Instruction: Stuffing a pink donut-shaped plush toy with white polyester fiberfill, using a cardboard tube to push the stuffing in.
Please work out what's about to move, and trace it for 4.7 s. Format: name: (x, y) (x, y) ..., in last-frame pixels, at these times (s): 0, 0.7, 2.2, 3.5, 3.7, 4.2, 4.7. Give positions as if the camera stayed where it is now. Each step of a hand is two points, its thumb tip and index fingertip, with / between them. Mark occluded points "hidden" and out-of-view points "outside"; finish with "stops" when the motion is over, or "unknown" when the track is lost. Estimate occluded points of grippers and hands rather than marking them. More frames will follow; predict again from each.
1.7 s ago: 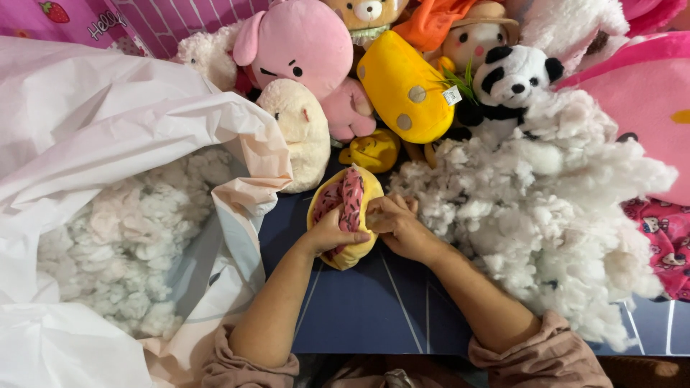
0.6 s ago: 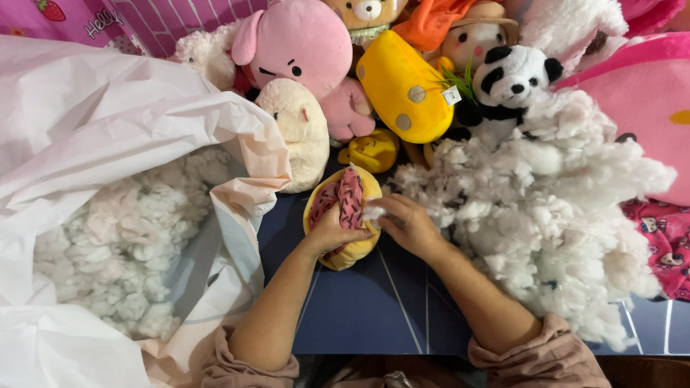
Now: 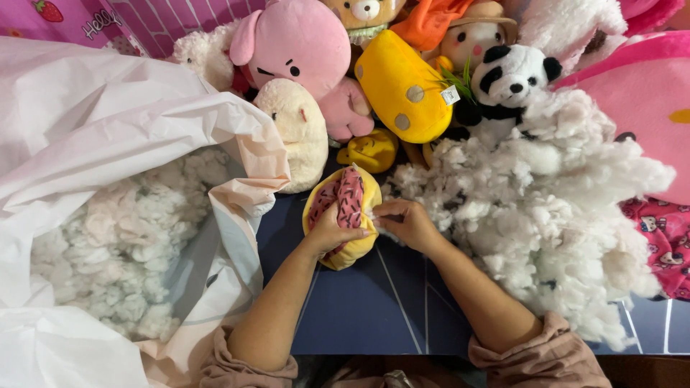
yellow and pink donut plush: (342, 217) (349, 226) (342, 219) (354, 227) (352, 224) (341, 213) (347, 218)
small tuft of white fiberfill: hidden hidden (392, 222) (392, 248) (392, 246) (385, 213) hidden
left hand: (368, 234)/(355, 199) (375, 258)/(368, 214) (374, 241)/(353, 196) (375, 263)/(368, 214) (377, 253)/(365, 207) (372, 236)/(346, 196) (374, 248)/(355, 198)
right hand: (373, 219)/(370, 212) (370, 226)/(381, 212) (411, 222)/(401, 221) (373, 219)/(382, 175) (378, 217)/(387, 190) (379, 218)/(381, 209) (373, 226)/(379, 222)

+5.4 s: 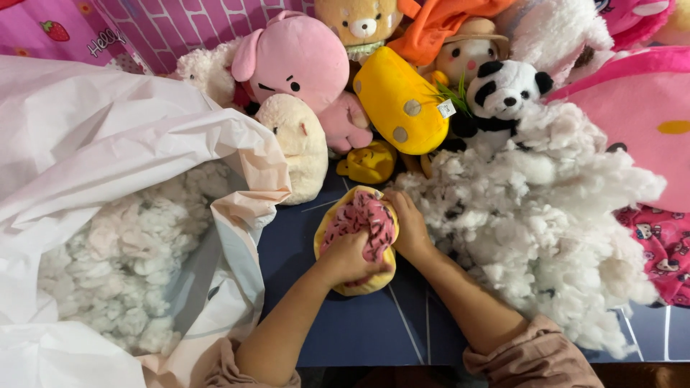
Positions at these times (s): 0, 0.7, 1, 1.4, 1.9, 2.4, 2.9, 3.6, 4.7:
yellow and pink donut plush: (356, 239) (353, 237) (351, 233) (348, 231) (356, 236) (355, 225) (354, 219) (343, 230) (343, 235)
left hand: (394, 272)/(370, 240) (383, 239)/(356, 251) (365, 222)/(353, 246) (366, 222)/(350, 240) (389, 244)/(372, 254) (355, 214)/(354, 225) (346, 209)/(344, 209) stops
right hand: (373, 221)/(383, 197) (377, 223)/(382, 207) (373, 226)/(381, 197) (374, 221)/(377, 214) (381, 220)/(386, 219) (382, 213)/(388, 187) (379, 216)/(386, 213) (352, 272)/(370, 270) (353, 282)/(348, 273)

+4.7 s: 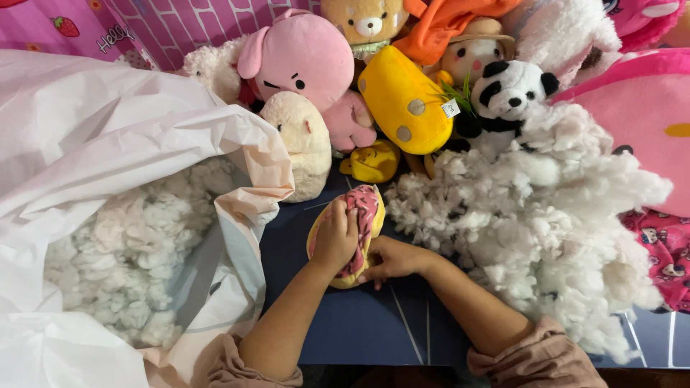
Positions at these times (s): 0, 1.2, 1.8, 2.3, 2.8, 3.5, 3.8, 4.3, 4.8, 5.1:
yellow and pink donut plush: (347, 235) (347, 219) (346, 224) (347, 220) (340, 209) (365, 209) (363, 229) (370, 249) (371, 260) (374, 255)
left hand: (355, 209)/(348, 210) (353, 212)/(349, 206) (370, 240)/(349, 208) (359, 240)/(343, 206) (355, 236)/(357, 206) (354, 226)/(327, 179) (349, 208)/(338, 177) (359, 203)/(365, 204) (370, 219)/(368, 220) (362, 208)/(364, 210)
right hand: (357, 282)/(352, 273) (356, 255)/(356, 248) (370, 238)/(371, 233) (371, 229)/(369, 204) (394, 223)/(380, 206) (381, 209)/(385, 214) (372, 237)/(377, 220) (381, 239)/(371, 226) (376, 265)/(363, 251) (380, 254)/(371, 239)

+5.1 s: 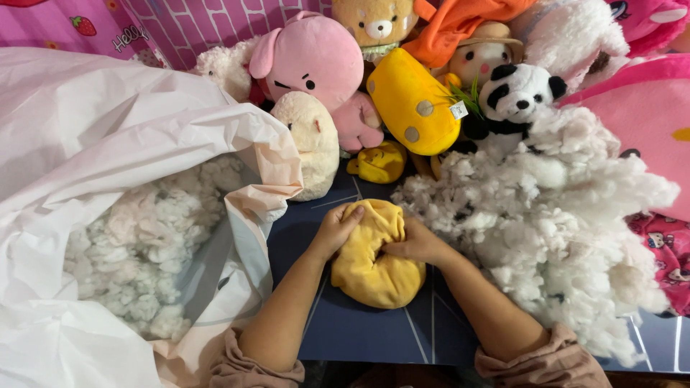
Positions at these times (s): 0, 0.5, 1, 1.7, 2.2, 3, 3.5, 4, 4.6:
yellow and pink donut plush: (377, 253) (381, 259) (378, 264) (378, 255) (379, 255) (378, 257) (388, 230) (382, 230) (380, 237)
left hand: (367, 207)/(368, 209) (370, 210)/(370, 219) (369, 210)/(369, 222) (368, 216)/(364, 222) (377, 226)/(364, 217) (366, 212)/(360, 226) (346, 198)/(353, 193) (374, 225)/(361, 203) (373, 207)/(365, 211)
right hand: (384, 252)/(375, 237) (391, 256)/(371, 239) (374, 270)/(364, 256) (374, 266)/(365, 241) (371, 260)/(366, 244) (378, 263)/(368, 218) (383, 226)/(383, 211) (383, 225)/(385, 208) (376, 238)/(381, 217)

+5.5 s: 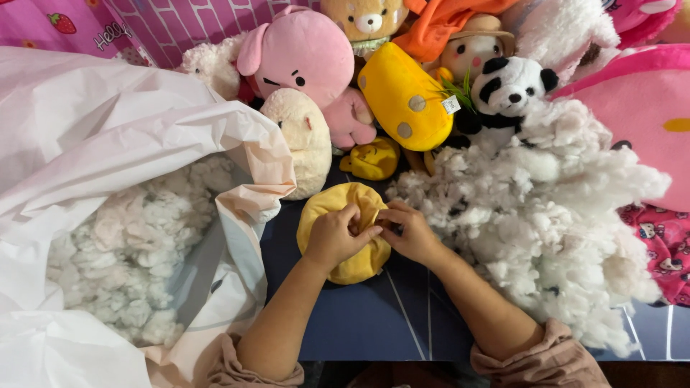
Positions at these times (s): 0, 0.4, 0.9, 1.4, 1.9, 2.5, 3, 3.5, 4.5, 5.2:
clump of white fiberfill: hidden (413, 193) (392, 206) (389, 203) (416, 219) (394, 254) (392, 261) (395, 260) (402, 263) (396, 261)
left hand: (377, 231)/(355, 224) (367, 226)/(367, 213) (373, 244)/(366, 233) (365, 238)/(366, 244) (367, 214)/(376, 207) (361, 227)/(360, 224) (359, 224)/(357, 228) (361, 232)/(374, 213) (378, 243)/(373, 215) (363, 228)/(371, 218)
right hand: (376, 227)/(374, 218) (402, 208)/(397, 198) (384, 223)/(392, 193) (388, 227)/(378, 204) (402, 210)/(397, 194) (370, 233)/(365, 216) (363, 236)/(356, 221) (370, 238)/(368, 231) (380, 216)/(391, 207) (372, 234)/(378, 225)

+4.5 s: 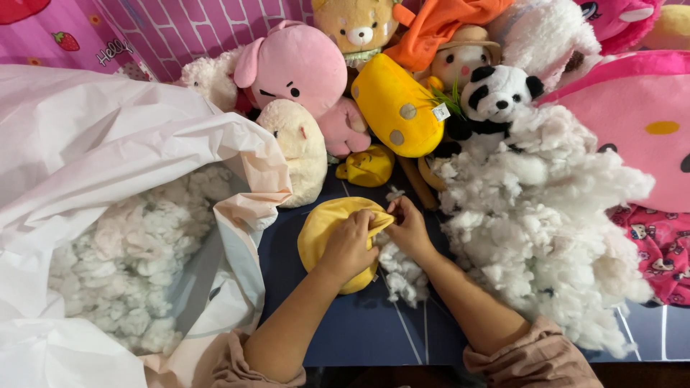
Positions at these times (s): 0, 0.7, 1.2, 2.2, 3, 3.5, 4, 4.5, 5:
clump of white fiberfill: (401, 268) (394, 266) (398, 269) (387, 270) (382, 258) (383, 270) (401, 274) (380, 262) (387, 264)
left hand: (376, 249)/(371, 220) (361, 233)/(369, 224) (377, 232)/(378, 228) (368, 229)/(365, 217) (365, 231)/(361, 213) (369, 242)/(375, 219) (381, 249)/(386, 227) (366, 232)/(365, 212) (381, 238)/(381, 222)
right hand: (379, 221)/(389, 213) (370, 240)/(376, 230) (388, 237)/(378, 216) (375, 244)/(372, 202) (394, 210)/(378, 202) (374, 241)/(375, 216) (387, 202)/(385, 214) (371, 241)/(381, 187) (379, 233)/(387, 207)

